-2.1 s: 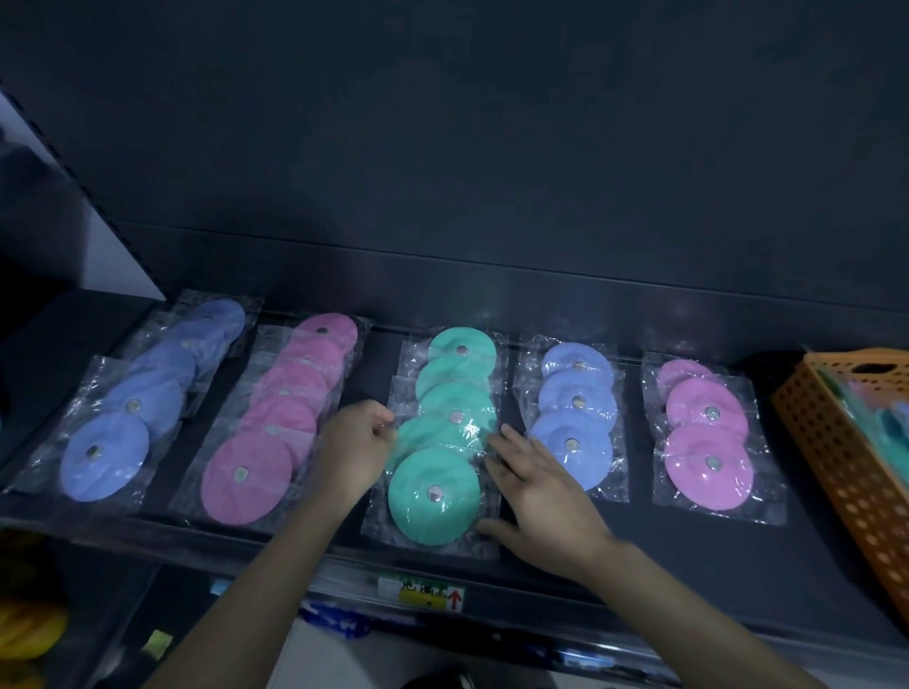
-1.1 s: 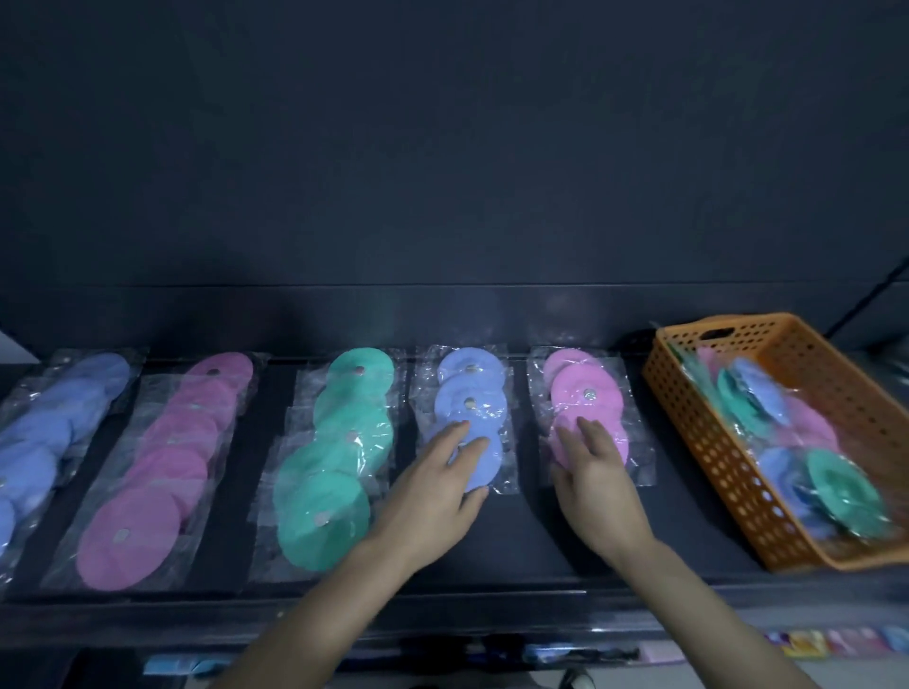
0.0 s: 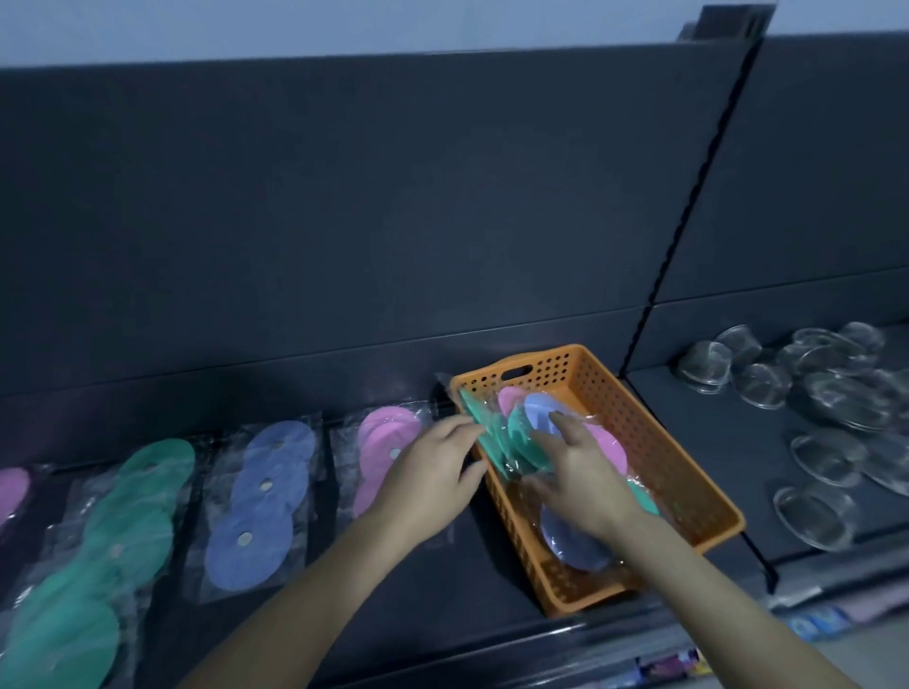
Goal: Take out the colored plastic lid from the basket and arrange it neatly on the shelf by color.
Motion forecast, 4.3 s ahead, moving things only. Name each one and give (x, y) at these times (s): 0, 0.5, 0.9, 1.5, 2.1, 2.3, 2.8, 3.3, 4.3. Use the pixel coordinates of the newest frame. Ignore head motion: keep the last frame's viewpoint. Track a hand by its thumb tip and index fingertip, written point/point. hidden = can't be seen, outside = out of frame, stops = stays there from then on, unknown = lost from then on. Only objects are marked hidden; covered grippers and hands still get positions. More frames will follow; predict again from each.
orange plastic basket: (596, 476) (596, 476) (596, 476) (572, 483) (654, 468) (697, 460) (736, 440) stops
green lid in clear wrapper: (480, 419) (493, 428) (501, 434) (504, 438) (587, 428) (631, 418) (651, 403) (638, 363) (507, 416)
green lid in clear wrapper: (491, 446) (501, 454) (516, 457) (517, 451) (612, 436) (669, 423) (718, 398) (745, 348) (592, 429)
pair of wrapped green lids: (524, 438) (524, 438) (524, 438) (524, 438) (524, 438) (524, 438) (665, 400) (656, 404) (651, 379)
left hand: (484, 455)/(485, 414) (473, 424)/(498, 405) (486, 433)/(497, 423) (494, 439)/(510, 424) (573, 427)/(589, 415) (623, 421)/(635, 406) (650, 391)/(653, 387) (621, 347)/(628, 344) (496, 432)/(498, 434)
right hand: (523, 476)/(528, 420) (540, 461)/(526, 416) (557, 464)/(527, 419) (667, 458)/(645, 433) (749, 433)/(732, 405) (787, 425)/(771, 401) (717, 407)/(696, 378) (682, 435)/(662, 400) (672, 348)/(655, 373)

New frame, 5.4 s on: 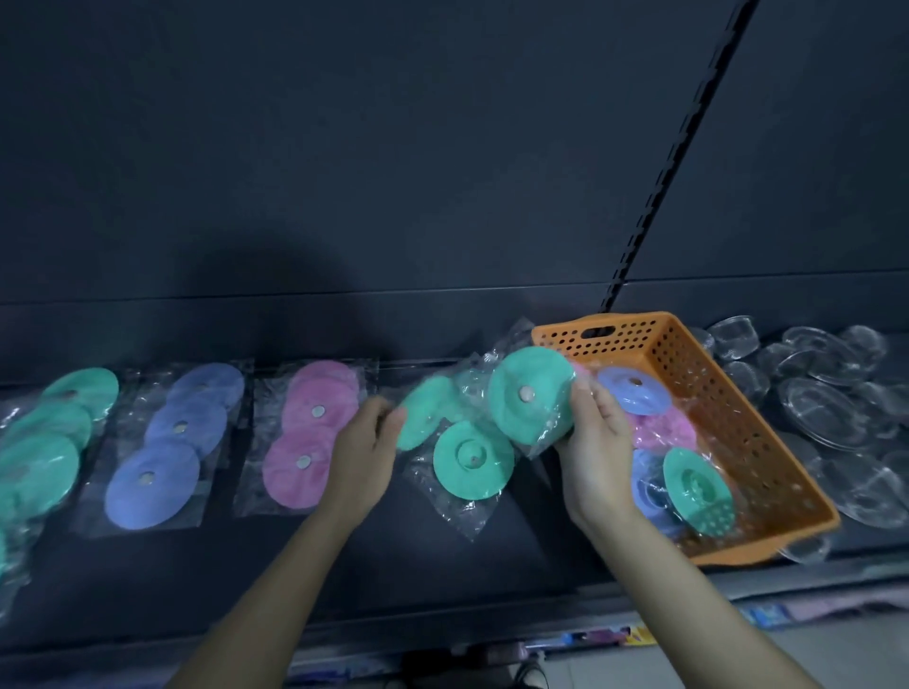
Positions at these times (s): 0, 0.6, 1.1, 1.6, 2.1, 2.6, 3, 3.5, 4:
green lid in clear wrapper: (425, 411) (477, 395) (470, 395) (462, 389) (452, 380) stops
green lid in clear wrapper: (473, 459) (473, 459) (473, 459) (473, 459) (432, 476) (436, 397) (452, 430) (449, 420) (449, 420)
pair of wrapped green lids: (525, 395) (437, 459) (399, 421) (346, 393) (333, 396) (332, 397) (316, 406) (376, 417) (452, 496)
left hand: (400, 411)/(401, 423) (417, 428)/(419, 416) (383, 429)/(369, 421) (331, 402)/(313, 389) (318, 408)/(315, 386) (318, 409)/(314, 390) (304, 420)/(299, 399) (358, 424)/(360, 402) (414, 467)/(410, 449)
right hand: (571, 384)/(549, 387) (474, 438)/(477, 430) (485, 414)/(475, 398) (473, 430)/(450, 394) (440, 464)/(478, 422) (487, 402)/(490, 399) (458, 464)/(460, 437) (486, 406)/(480, 393) (501, 473)/(505, 451)

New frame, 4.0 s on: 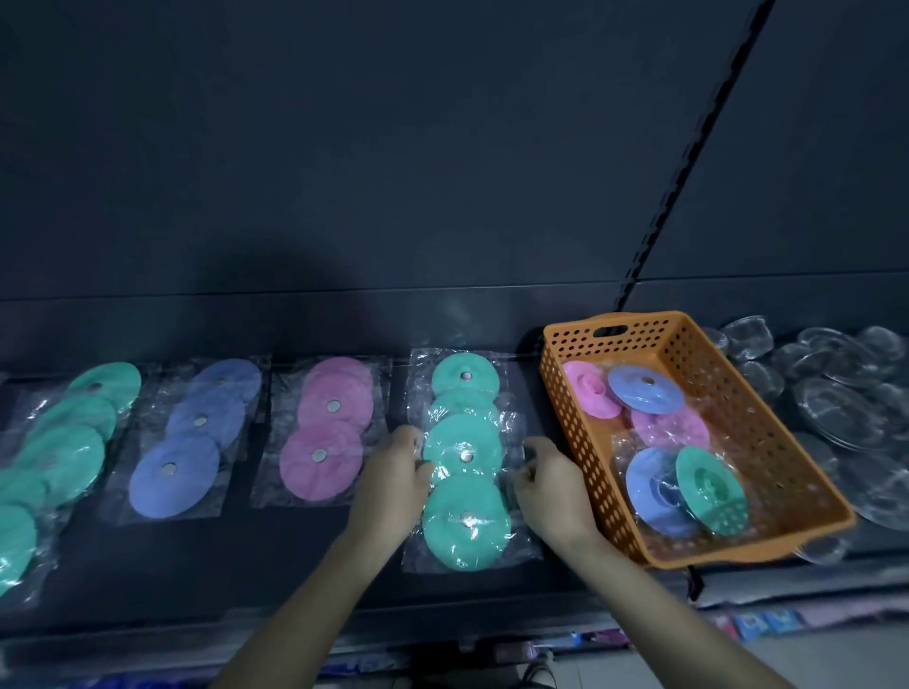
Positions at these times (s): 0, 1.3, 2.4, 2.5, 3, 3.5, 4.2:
pink lid in clear wrapper: (591, 389) (591, 389) (591, 389) (591, 389) (615, 391) (606, 381) (616, 317)
pink lid in clear wrapper: (670, 428) (670, 428) (670, 428) (670, 428) (647, 417) (629, 416) (669, 363)
left hand: (428, 461)/(423, 444) (465, 414)/(443, 376) (486, 498)/(477, 410) (506, 460)/(490, 396) (611, 409)/(606, 382) (590, 392)/(588, 391) (578, 311)/(591, 315)
right hand: (513, 469)/(518, 447) (519, 450)/(520, 428) (579, 437)/(570, 414) (621, 439)/(610, 415) (650, 420)/(663, 440) (623, 413)/(681, 388) (707, 372)/(721, 337)

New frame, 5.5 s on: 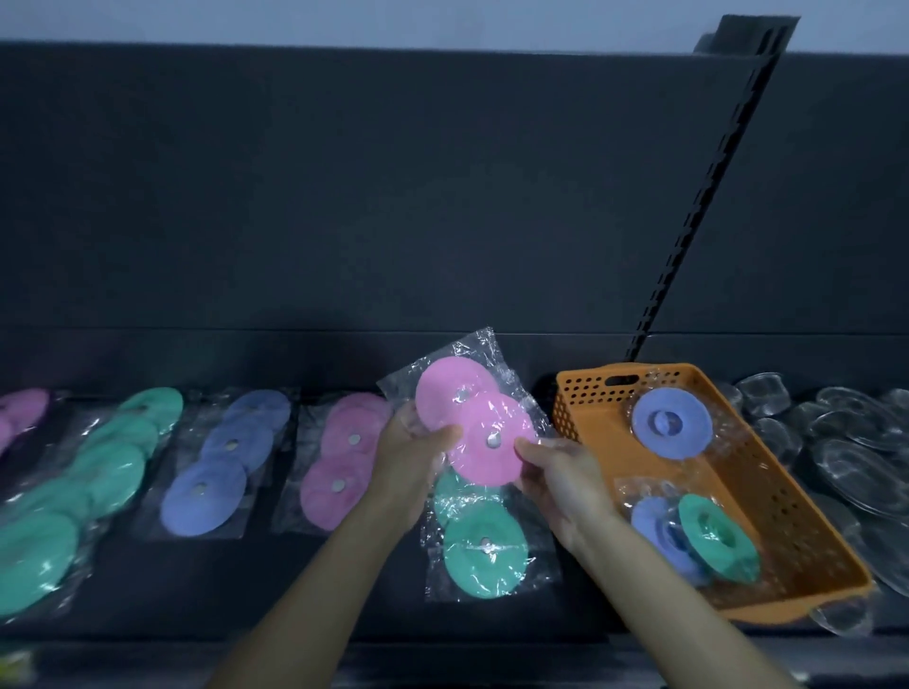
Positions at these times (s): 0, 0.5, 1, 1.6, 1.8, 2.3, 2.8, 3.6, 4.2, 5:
pink lid in clear wrapper: (454, 393) (361, 483) (328, 504) (334, 502) (330, 495) (329, 494) (329, 494) (341, 500) (344, 506) (350, 497)
pink lid in clear wrapper: (491, 438) (372, 548) (331, 568) (332, 566) (326, 556) (325, 558) (325, 558) (327, 566) (329, 576) (354, 584)
left hand: (460, 436)/(447, 407) (354, 524)/(359, 485) (312, 543)/(301, 511) (297, 511)/(295, 514) (289, 498)/(288, 498) (317, 433)/(311, 415) (340, 435)/(338, 421) (330, 521)/(306, 452) (330, 529)/(319, 450) (391, 528)/(392, 472)
right hand: (514, 444)/(513, 444) (448, 456)/(457, 452) (429, 515)/(435, 476) (363, 560)/(370, 485) (356, 548)/(363, 473) (351, 565)/(365, 474) (347, 567)/(355, 479) (389, 460)/(404, 450) (395, 465)/(401, 440) (468, 498)/(500, 464)

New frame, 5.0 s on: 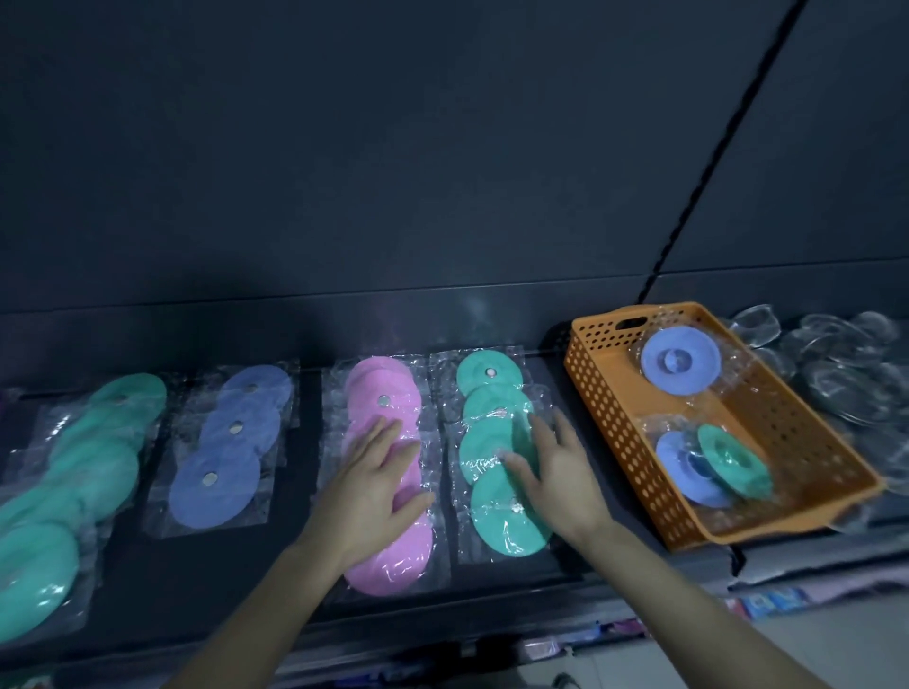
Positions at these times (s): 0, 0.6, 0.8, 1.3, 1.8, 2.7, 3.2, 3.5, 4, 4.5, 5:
green lid in clear wrapper: (734, 460) (734, 460) (734, 460) (734, 460) (734, 460) (755, 419) (797, 390) (791, 397) (789, 401) (796, 398) (776, 370)
blue lid in clear wrapper: (680, 359) (680, 359) (680, 359) (680, 359) (680, 359) (680, 359) (680, 359) (680, 359) (686, 387) (689, 367) (679, 346)
blue lid in clear wrapper: (692, 467) (692, 467) (692, 467) (692, 467) (691, 468) (689, 469) (719, 401) (684, 330) (703, 350) (686, 351) (694, 346)
left hand: (431, 491)/(421, 436) (518, 489)/(502, 404) (517, 485)/(499, 405) (511, 449)/(504, 404) (584, 414)/(570, 372) (654, 461)/(683, 434) (706, 404)/(691, 413) (683, 335)/(679, 347) (720, 383)/(704, 317) (680, 376)/(685, 335) (681, 348)/(687, 354)
right hand: (504, 452)/(527, 416) (569, 435)/(550, 430) (581, 438)/(560, 436) (563, 454)/(568, 437) (662, 406)/(650, 382) (763, 412)/(784, 434) (844, 388)/(837, 376) (839, 392)/(830, 382) (832, 395)/(820, 388) (833, 394)/(822, 390) (812, 372)/(810, 359)

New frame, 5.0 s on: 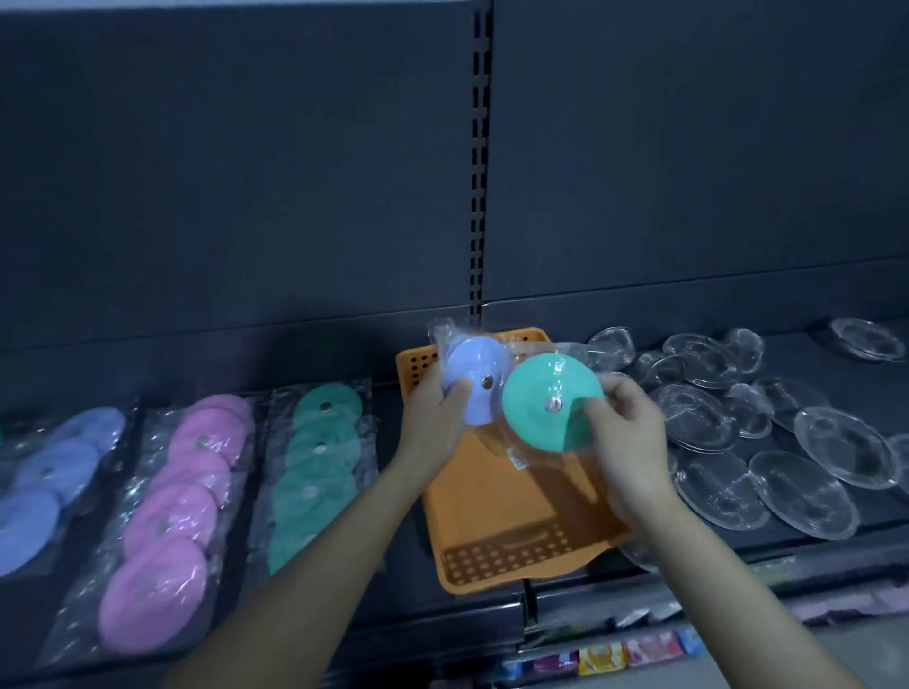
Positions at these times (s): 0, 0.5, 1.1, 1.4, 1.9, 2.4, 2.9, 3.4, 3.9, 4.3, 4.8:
green lid in clear wrapper: (552, 402) (419, 425) (307, 571) (302, 588) (309, 561) (292, 581) (298, 587) stops
blue lid in clear wrapper: (473, 378) (295, 399) (178, 516) (174, 535) (199, 517) (231, 508) (211, 485) (226, 484) (217, 508) (145, 519) (29, 552)
blue lid in clear wrapper: (477, 379) (286, 405) (157, 528) (152, 548) (182, 525) (217, 515) (215, 555) (269, 547) (255, 539) (170, 557) (0, 623)
left hand: (463, 382)/(464, 388) (271, 411)/(272, 397) (128, 528)/(148, 508) (134, 542)/(140, 522) (153, 525)/(168, 511) (183, 516)/(210, 501) (181, 557)/(212, 502) (192, 520)/(209, 496) (157, 495)/(191, 509) (81, 500)/(94, 509) outside
right hand: (583, 403)/(577, 390) (443, 417)/(432, 410) (301, 525)/(290, 527) (290, 574)/(289, 519) (307, 580)/(293, 538) (285, 596)/(273, 556) (242, 525)/(260, 518) (298, 501)/(285, 501) (271, 491)/(261, 498) (179, 507)/(165, 501) (56, 561)/(43, 547)

